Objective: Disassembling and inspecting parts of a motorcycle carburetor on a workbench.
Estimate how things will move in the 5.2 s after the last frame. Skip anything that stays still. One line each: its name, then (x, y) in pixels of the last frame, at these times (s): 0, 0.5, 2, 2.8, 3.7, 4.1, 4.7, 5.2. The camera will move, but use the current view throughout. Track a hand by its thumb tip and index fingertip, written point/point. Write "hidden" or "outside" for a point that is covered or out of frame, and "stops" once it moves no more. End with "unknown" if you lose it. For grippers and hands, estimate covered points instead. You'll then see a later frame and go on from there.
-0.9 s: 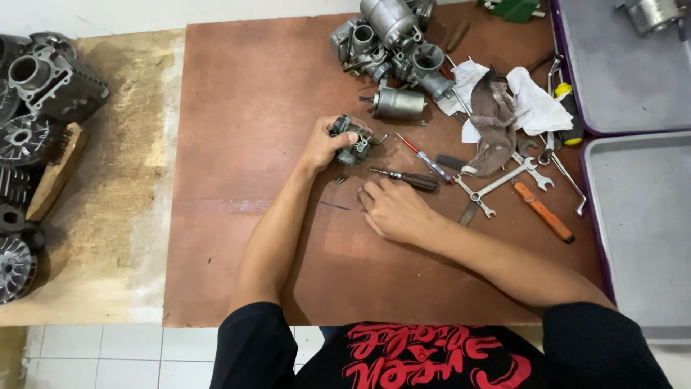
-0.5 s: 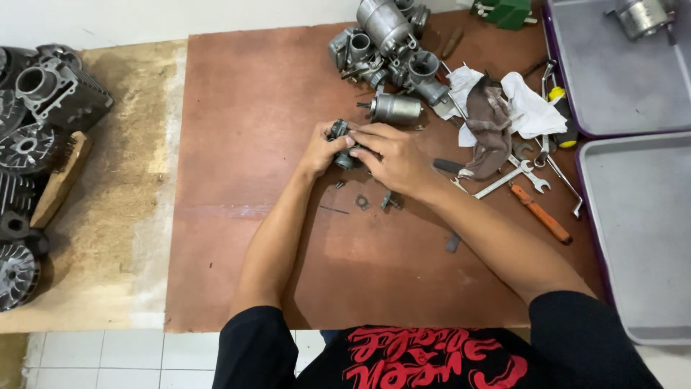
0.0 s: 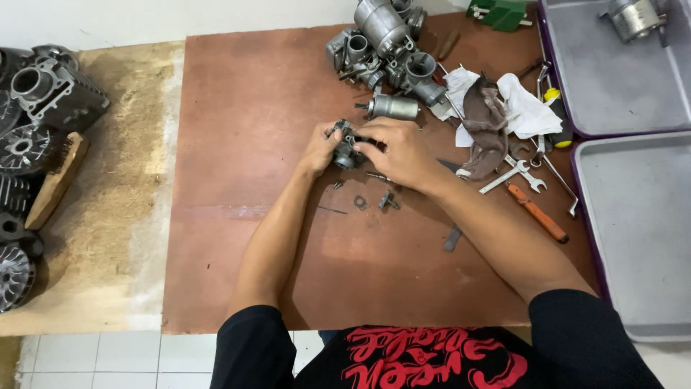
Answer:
small cream metal cylinder with pin: hidden hidden (360, 208) (370, 194) stops
left hand: (348, 128)/(354, 139) (346, 119)/(355, 137) (346, 108)/(359, 124) (350, 112)/(357, 124) (350, 111)/(356, 124) (351, 112)/(359, 125) (349, 112)/(356, 124) (342, 117)/(357, 130)
right hand: (356, 145)/(354, 132) (364, 158)/(359, 150) (367, 202)/(366, 193) (384, 163)/(379, 152) (390, 179)/(385, 166) (389, 168)/(389, 149) (391, 187)/(384, 185) (384, 210)/(382, 190)

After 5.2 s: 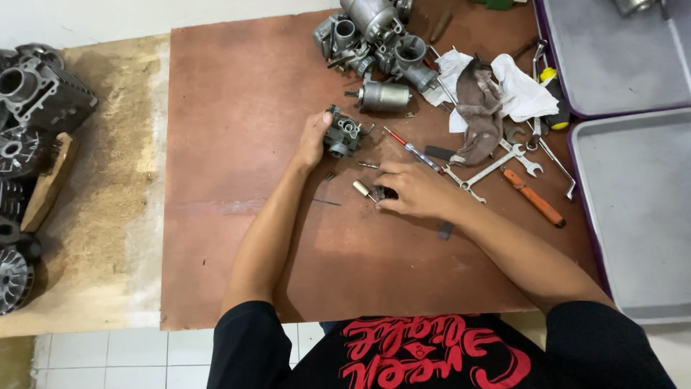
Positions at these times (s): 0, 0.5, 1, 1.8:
small gray carburetor body: (342, 133) (342, 125) (338, 117) (336, 114)
left hand: (334, 112)/(351, 125) (332, 111)/(350, 107) (323, 93)/(332, 91) (309, 86)/(322, 84)

